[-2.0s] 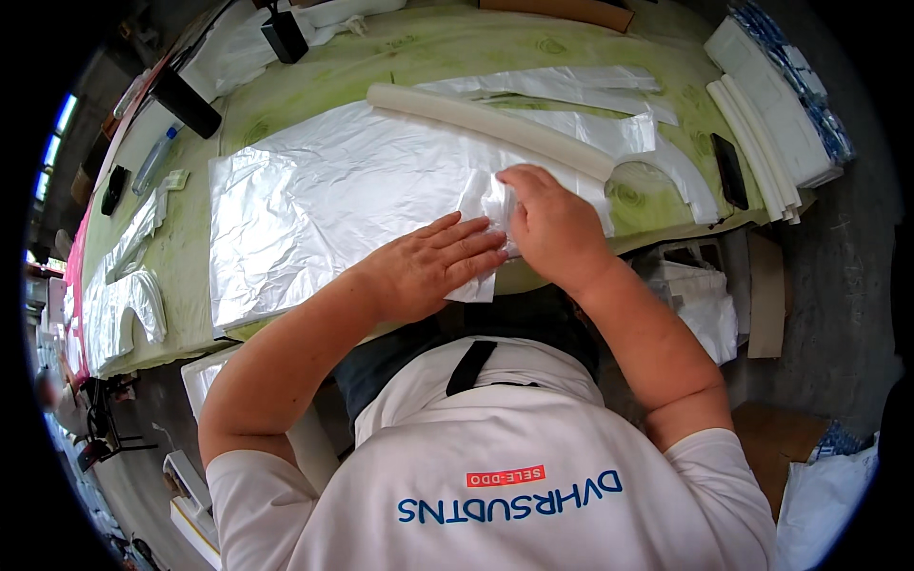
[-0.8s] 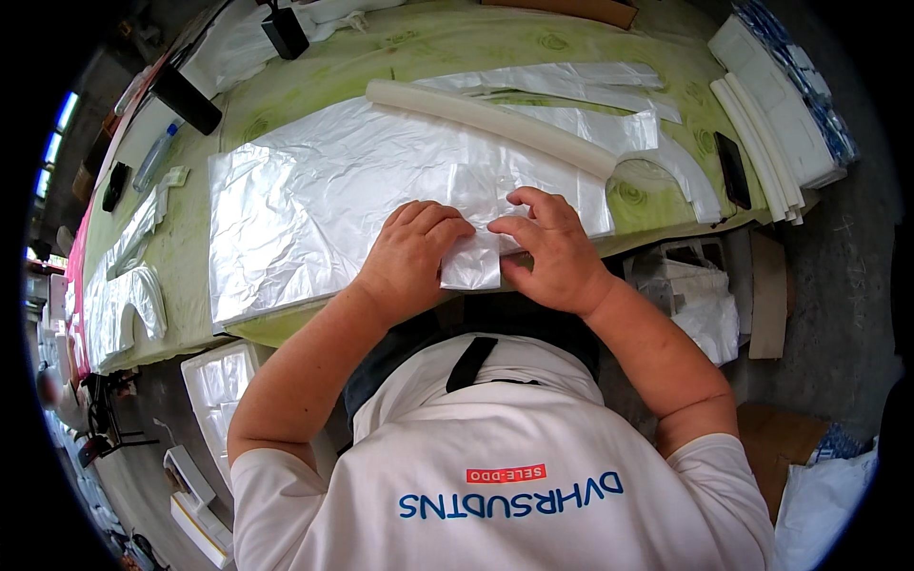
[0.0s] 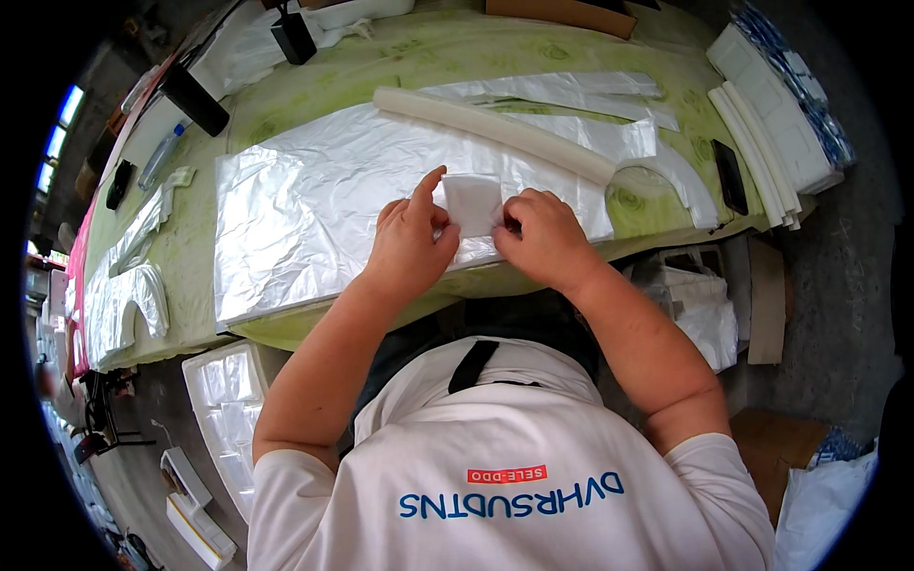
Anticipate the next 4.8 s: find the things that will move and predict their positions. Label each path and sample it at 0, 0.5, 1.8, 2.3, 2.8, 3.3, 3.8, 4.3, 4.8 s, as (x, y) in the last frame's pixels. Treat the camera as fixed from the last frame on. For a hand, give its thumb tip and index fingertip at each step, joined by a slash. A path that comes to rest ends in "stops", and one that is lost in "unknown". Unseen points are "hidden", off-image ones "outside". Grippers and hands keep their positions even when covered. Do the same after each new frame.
white rolling tube: (498, 127) (498, 127) (498, 127) (498, 127) (498, 127) (498, 127) (498, 127) (508, 126) (503, 180)
thin white plastic sheet: (473, 206) (474, 209) (474, 305) (307, 374) (241, 470) (244, 448) (244, 448) hidden hidden
left hand: (451, 229)/(440, 173) (471, 240)/(476, 187) (455, 311)/(442, 291) (315, 377)/(311, 369) (248, 469)/(247, 462) (251, 450)/(241, 442) (295, 472)/(280, 468) (281, 464)/(273, 463) (392, 335)/(388, 310)
right hand: (502, 227)/(509, 227) (501, 221)/(505, 194) (489, 287)/(488, 271) (466, 299)/(459, 287) (449, 313)/(443, 304) (532, 263)/(525, 255) (627, 207)/(623, 190) (643, 190)/(642, 169) (562, 287)/(562, 231)

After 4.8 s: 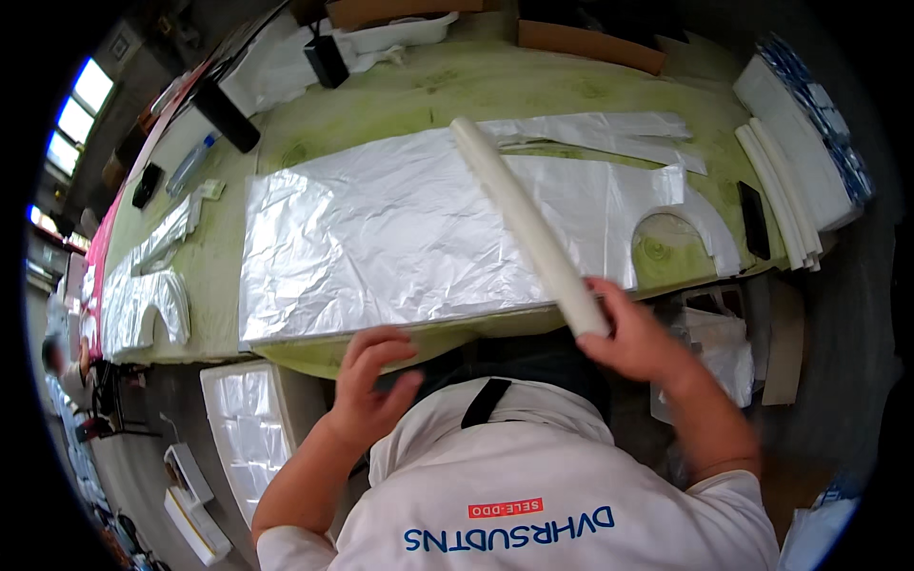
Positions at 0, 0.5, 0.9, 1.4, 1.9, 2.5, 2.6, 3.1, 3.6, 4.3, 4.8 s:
white rolling tube: (530, 226) (488, 247) (485, 249) (485, 249) (485, 249) (485, 249) (485, 249) (480, 250) (426, 258) (411, 261) (408, 259)
thin white plastic sheet: (457, 228) (457, 228) (477, 218) (526, 227) (530, 216) (470, 230) (481, 231) (476, 232) (476, 220) (495, 227) (485, 223)
left hand: (413, 376)/(411, 352) (517, 307)/(539, 269) (584, 258)/(580, 245) (577, 236)/(565, 231) (592, 141)/(579, 138) (337, 197)/(325, 178) (396, 215)/(389, 188) (448, 251)/(450, 211) (467, 259)/(466, 222) (431, 276)/(430, 228) (429, 271)/(426, 226)
right hand: (582, 335)/(586, 279) (527, 376)/(531, 328) (554, 368)/(551, 345) (623, 214)/(631, 186) (630, 200)/(638, 161) (678, 189)/(692, 170) (673, 201)/(687, 178) (493, 318)/(487, 295) (497, 249)/(494, 213) (693, 150)/(717, 143) (518, 183)/(528, 154)

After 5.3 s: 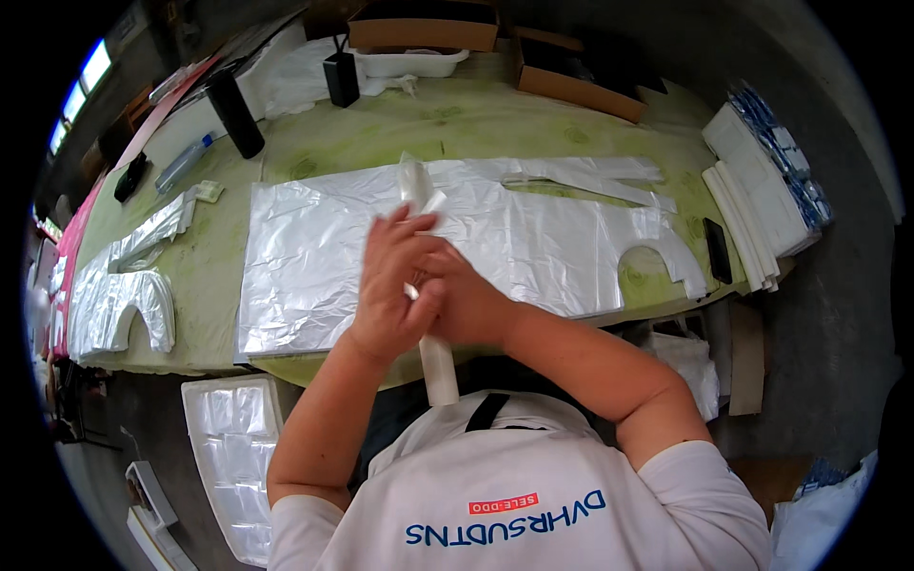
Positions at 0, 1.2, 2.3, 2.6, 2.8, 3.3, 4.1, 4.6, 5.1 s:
white rolling tube: (426, 283) (268, 292) (409, 328) (423, 324) (449, 318) (489, 336) (508, 363) (538, 324) (454, 184)
thin white plastic sheet: (426, 250) (270, 264) (394, 294) (407, 289) (429, 295) (460, 311) (411, 287) (421, 282) (421, 296)
left hand: (446, 281)/(443, 245) (282, 303)/(266, 265) (413, 322)/(371, 295) (447, 356)/(397, 328) (429, 338)/(375, 289) (404, 250)/(387, 257) (348, 223)/(339, 222) (422, 314)/(409, 254) (431, 359)/(461, 333)
right hand: (414, 307)/(396, 271) (483, 391)/(471, 386) (470, 367)/(454, 339) (461, 369)/(454, 329) (497, 373)/(484, 327) (552, 399)/(536, 354) (621, 454)/(609, 423) (620, 380)/(614, 343) (521, 221)/(517, 191)

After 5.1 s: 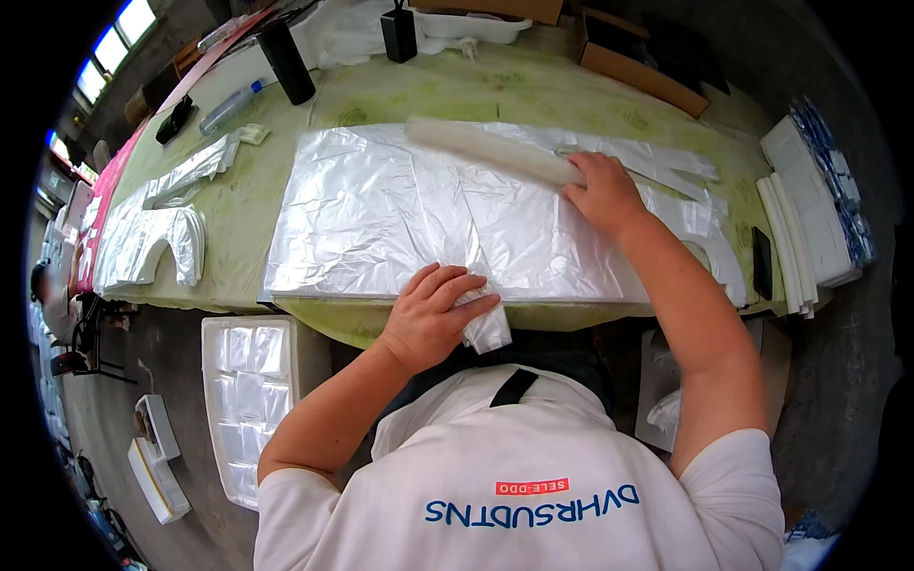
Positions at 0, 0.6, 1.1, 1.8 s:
white rolling tube: (503, 150) (524, 155) stops
thin white plastic sheet: (456, 257) (460, 258) (463, 234) (489, 276)
left hand: (457, 323)/(492, 300) (457, 303)/(434, 239) (464, 282)/(448, 213) (463, 318)/(498, 268)
right hand: (567, 195)/(567, 164) (488, 283)/(487, 278) (484, 256)/(487, 251) (517, 306)/(511, 281)

